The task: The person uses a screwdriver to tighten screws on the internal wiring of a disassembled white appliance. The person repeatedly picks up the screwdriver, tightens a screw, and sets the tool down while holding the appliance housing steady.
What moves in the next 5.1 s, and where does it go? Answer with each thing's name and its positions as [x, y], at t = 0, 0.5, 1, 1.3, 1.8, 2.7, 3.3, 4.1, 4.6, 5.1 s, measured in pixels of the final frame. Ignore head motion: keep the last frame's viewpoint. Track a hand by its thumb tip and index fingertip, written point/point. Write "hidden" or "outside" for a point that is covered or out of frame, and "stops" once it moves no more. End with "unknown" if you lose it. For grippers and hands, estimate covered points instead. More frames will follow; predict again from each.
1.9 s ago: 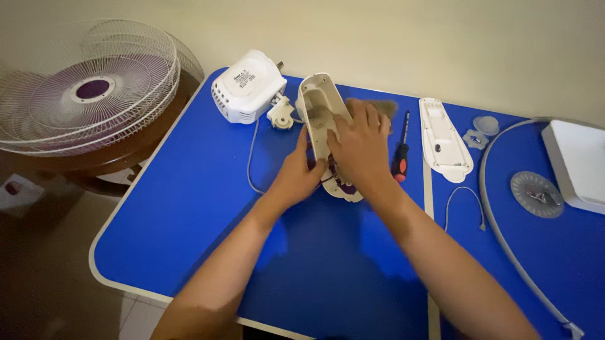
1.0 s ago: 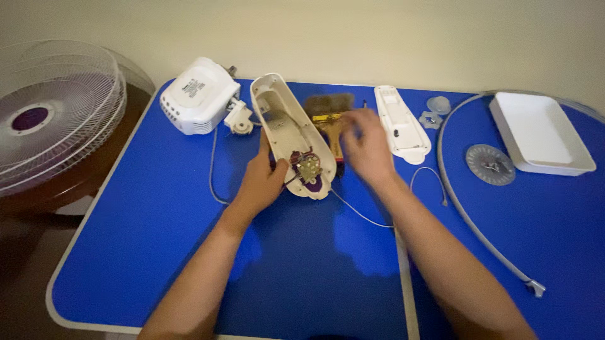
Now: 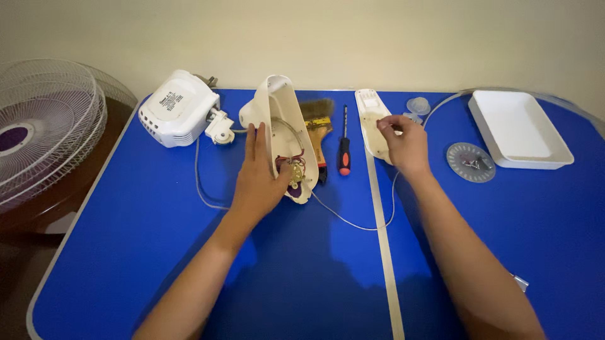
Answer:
screwdriver with black and red handle: [344, 144] [344, 144] [344, 144] [344, 144] [343, 145] [340, 138] [295, 171] [303, 174] [347, 215] [351, 225]
small dark cable clamp with screw: [380, 124] [332, 153] [326, 160] [321, 162] [305, 153] [277, 137] [252, 132] [270, 139] [303, 153] [302, 158]
left hand: [285, 164]/[260, 125] [311, 159]/[287, 115] [319, 178]/[323, 161] [314, 178]/[319, 164] [304, 166]/[305, 159] [279, 146]/[277, 129] [250, 137]/[250, 125] [265, 144]/[264, 129] [297, 159]/[299, 146] [298, 159]/[297, 149]
right hand: [382, 124]/[382, 123] [339, 152]/[334, 152] [328, 164]/[322, 166] [332, 163]/[325, 155] [340, 155]/[354, 159] [353, 151]/[352, 145] [317, 176]/[315, 162] [318, 181]/[312, 165] [320, 176]/[310, 148] [314, 173]/[308, 146]

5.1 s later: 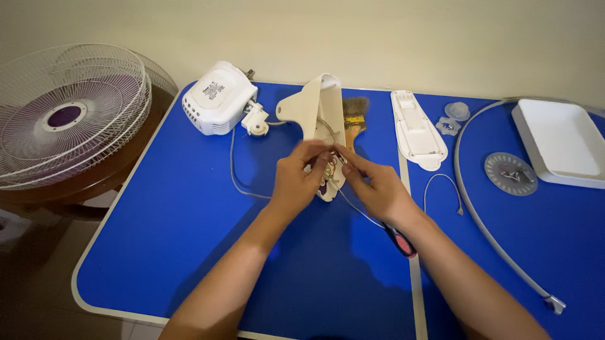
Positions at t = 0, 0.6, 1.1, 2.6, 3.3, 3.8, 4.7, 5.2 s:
white plastic fan switch housing with wiring: [320, 131] [320, 131] [314, 135] [306, 136] stops
screwdriver with black and red handle: [383, 220] [382, 221] [383, 209] [355, 173] [354, 176] [356, 172] [355, 167] [353, 166]
small dark cable clamp with screw: [334, 152] [334, 147] [332, 144] [299, 124] stops
left hand: [328, 154]/[327, 144] [309, 140]/[308, 130] [307, 147]/[292, 119] [309, 156]/[282, 122] stops
right hand: [343, 168]/[339, 142] [349, 165]/[343, 142] [350, 163]/[342, 138] [311, 129]/[301, 116] [313, 130]/[304, 120] stops

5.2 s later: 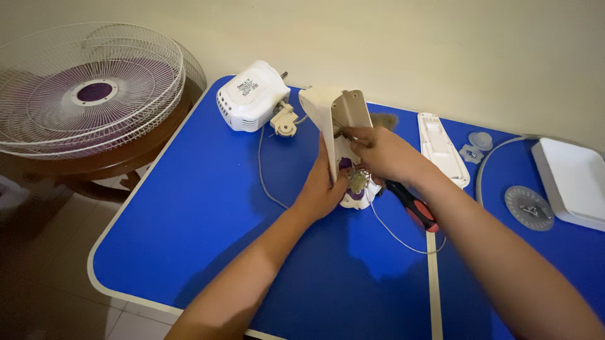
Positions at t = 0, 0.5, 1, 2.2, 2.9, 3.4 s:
screwdriver with black and red handle: [391, 185] [388, 182] [389, 177] [393, 175] stops
right hand: [353, 146]/[342, 132] [347, 142]/[350, 143] [350, 139]/[349, 147] [352, 148]/[352, 142] [357, 143]/[349, 138] [361, 155]/[353, 140]

